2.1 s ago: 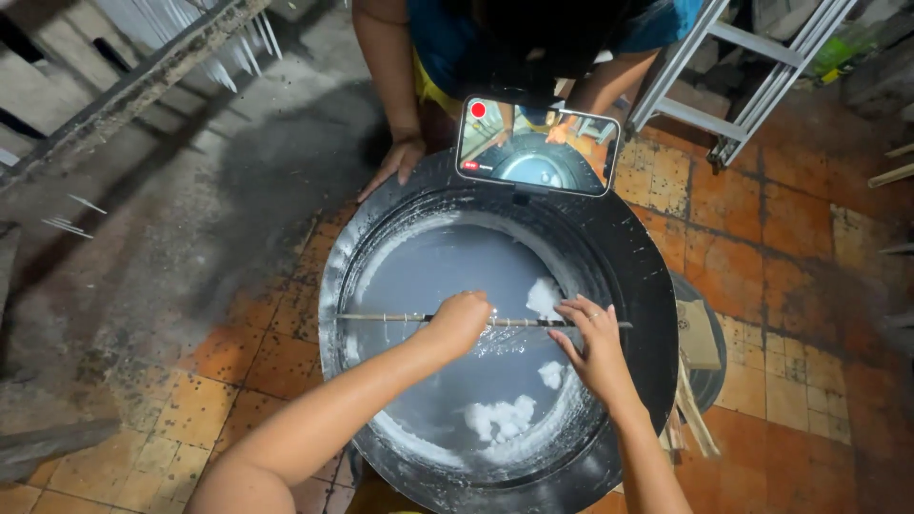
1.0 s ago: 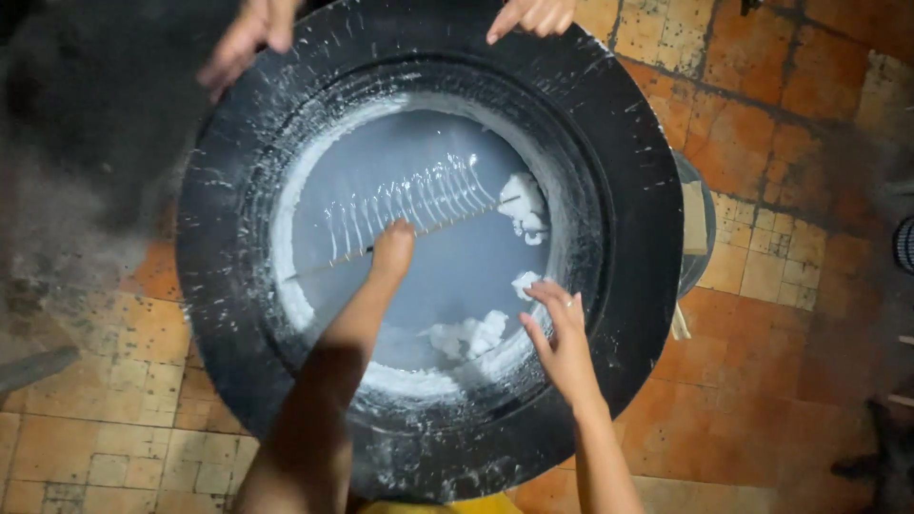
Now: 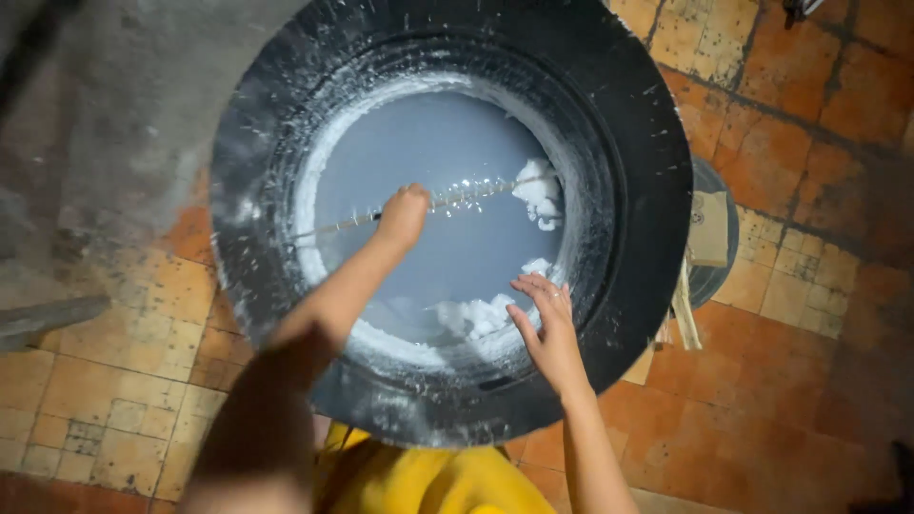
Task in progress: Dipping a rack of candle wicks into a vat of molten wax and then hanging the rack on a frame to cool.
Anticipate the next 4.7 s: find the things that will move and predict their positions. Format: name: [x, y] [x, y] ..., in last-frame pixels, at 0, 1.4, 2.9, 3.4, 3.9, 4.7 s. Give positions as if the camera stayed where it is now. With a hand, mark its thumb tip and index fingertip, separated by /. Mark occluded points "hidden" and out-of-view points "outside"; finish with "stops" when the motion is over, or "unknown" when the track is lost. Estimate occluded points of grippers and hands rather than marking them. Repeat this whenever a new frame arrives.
wooden rod with candle wicks: [426, 204] [344, 376] hidden hidden outside outside
left hand: [418, 201]/[420, 209] [292, 377]/[277, 337] unknown
right hand: [508, 308]/[511, 284] [749, 301]/[780, 279] [160, 242]/[167, 235] [300, 131]/[297, 134] [249, 139]/[245, 135] [248, 142]/[251, 140]

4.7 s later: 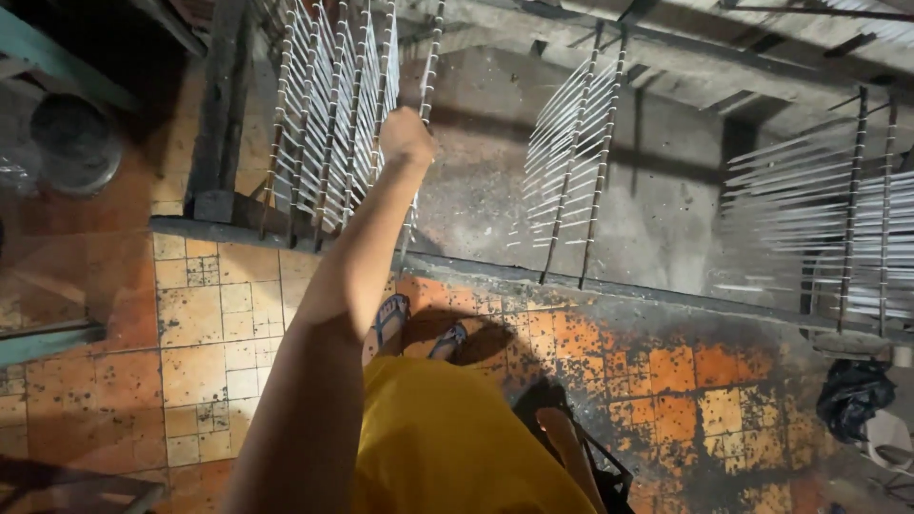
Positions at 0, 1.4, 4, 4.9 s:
wooden rod with candle wicks: [424, 128] [405, 133] hidden hidden
wooden rod with thin candle wicks: [570, 150] [570, 150] outside outside
left hand: [426, 140]/[414, 138] [548, 156]/[537, 160] outside outside
right hand: [541, 419]/[544, 424] [540, 422]/[531, 414] outside outside

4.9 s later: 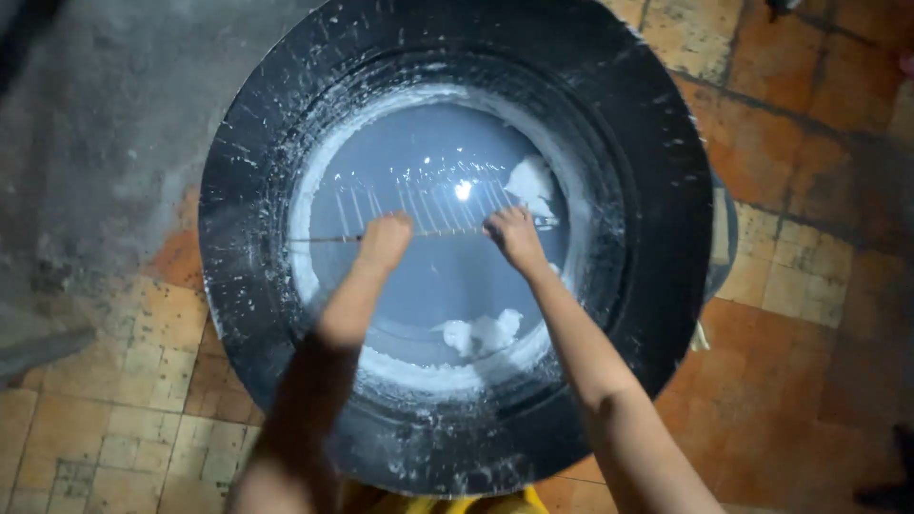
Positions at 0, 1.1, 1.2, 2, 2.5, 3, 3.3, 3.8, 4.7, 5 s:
wooden rod with thin candle wicks: [426, 228] [423, 223] [436, 208] [487, 214] [509, 211] [501, 220] [494, 216] [489, 222] [548, 261] [542, 261]
left hand: [402, 230]/[401, 231] [403, 224]/[400, 226] [402, 212]/[398, 212] [449, 314]/[423, 283] [471, 407]/[440, 377] [479, 492]/[431, 473] outside outside [517, 500]/[475, 509] outside
right hand: [485, 234]/[488, 226] [486, 227]/[490, 222] [496, 211]/[499, 204] [763, 261]/[773, 251] [727, 360]/[729, 300] [573, 306]/[583, 260] [547, 307]/[552, 262] [511, 364]/[510, 332] [372, 356]/[374, 314] [381, 374]/[385, 326]

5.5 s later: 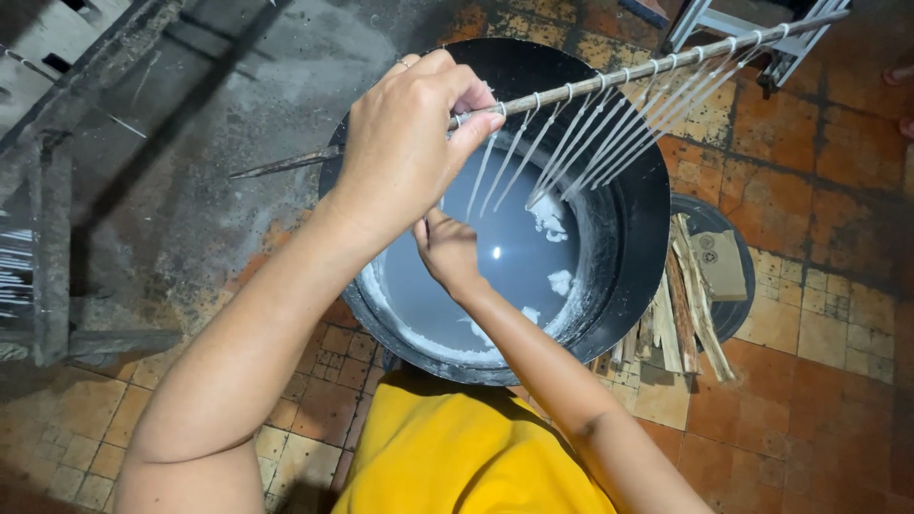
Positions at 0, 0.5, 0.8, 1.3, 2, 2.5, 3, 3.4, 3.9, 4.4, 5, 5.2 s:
wooden rod with thin candle wicks: [526, 117] [525, 121] [522, 123] [507, 133] [510, 126] [517, 142] [522, 140] [515, 149] [516, 144] [497, 146] [482, 138] [489, 143]
left hand: [496, 122]/[483, 116] [494, 123]/[482, 118] [480, 127]/[472, 119] [462, 138]/[456, 132] [462, 134]/[453, 127] [471, 150]/[462, 143] [475, 147]/[468, 141] [469, 157]/[465, 151] [470, 149]/[464, 144] [464, 149]/[455, 141] [458, 139]/[452, 134] [464, 140]/[455, 135]
right hand: [417, 218]/[430, 225] [449, 249]/[448, 246] [576, 195]/[584, 179] [566, 175]/[560, 173] [569, 199]/[562, 207] [560, 186]/[562, 165] [531, 236]/[534, 244] [557, 188]/[555, 173] [512, 247]/[518, 257] [544, 257]/[535, 253] [566, 136]/[563, 122] [580, 143]/[578, 124]

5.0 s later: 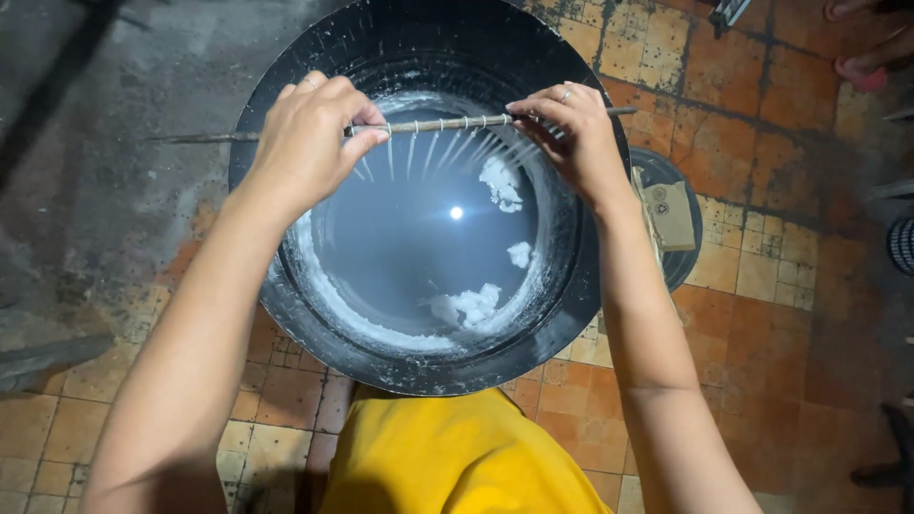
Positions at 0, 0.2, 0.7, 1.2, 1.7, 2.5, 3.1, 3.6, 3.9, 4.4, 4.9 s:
wooden rod with thin candle wicks: [414, 134] [422, 142] [426, 151] [396, 129] [409, 205] [412, 231] [418, 145] [419, 128] [429, 112] [448, 55] [453, 84]
left hand: [384, 136]/[376, 131] [390, 141]/[379, 134] [394, 152]/[382, 145] [372, 133]/[362, 125] [382, 214]/[383, 219] [387, 231]/[391, 239] [378, 152]/[370, 145] [263, 179]/[265, 172] [306, 186]/[281, 140] [343, 211]/[331, 168] [351, 226]/[341, 235]
right hand: [514, 127]/[510, 110] [531, 137]/[527, 115] [544, 152]/[537, 128] [480, 119]/[478, 108] [454, 199]/[456, 199] [455, 223]/[456, 221] [505, 120]/[503, 113] [574, 100]/[571, 89] [604, 97]/[600, 82] [677, 59]/[676, 39] [687, 76]/[652, 47]

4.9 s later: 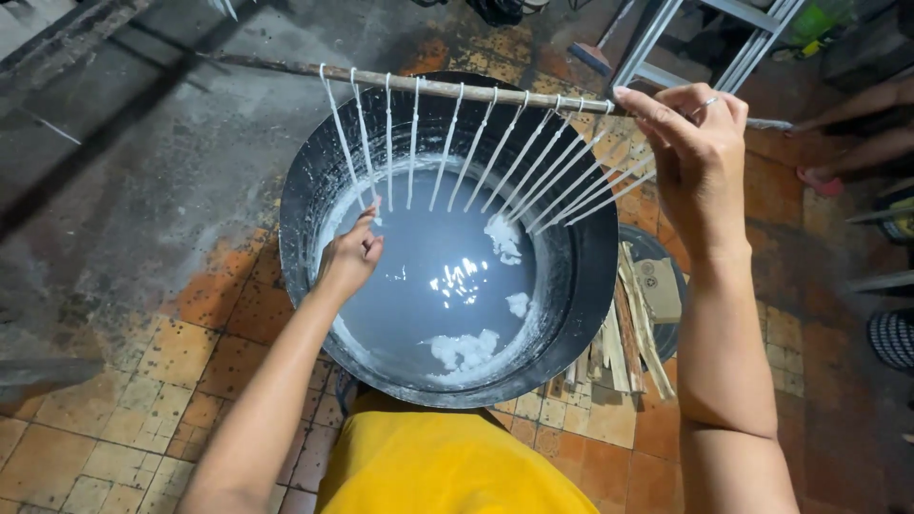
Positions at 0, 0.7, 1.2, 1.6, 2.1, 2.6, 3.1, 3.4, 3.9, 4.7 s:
wooden rod with thin candle wicks: [488, 111] [491, 110] [483, 134] [483, 146] [465, 175] [426, 216] [418, 276] [416, 277] [418, 258] [448, 109]
left hand: [379, 241]/[369, 248] [390, 303]/[396, 278] [391, 130]/[390, 81] [422, 146]/[420, 100] [413, 177]/[413, 157] [399, 207]/[399, 212] [393, 276]/[396, 279] [390, 275]/[392, 278] [395, 259]/[394, 262] [376, 348]/[327, 353]
right hand: [647, 115]/[623, 92] [658, 119]/[644, 96] [638, 137]/[630, 117] [631, 149]/[622, 127] [566, 178]/[563, 156] [499, 218]/[496, 213] [462, 280]/[465, 274] [460, 282]/[462, 275] [464, 260]/[467, 258] [556, 109]/[558, 107]

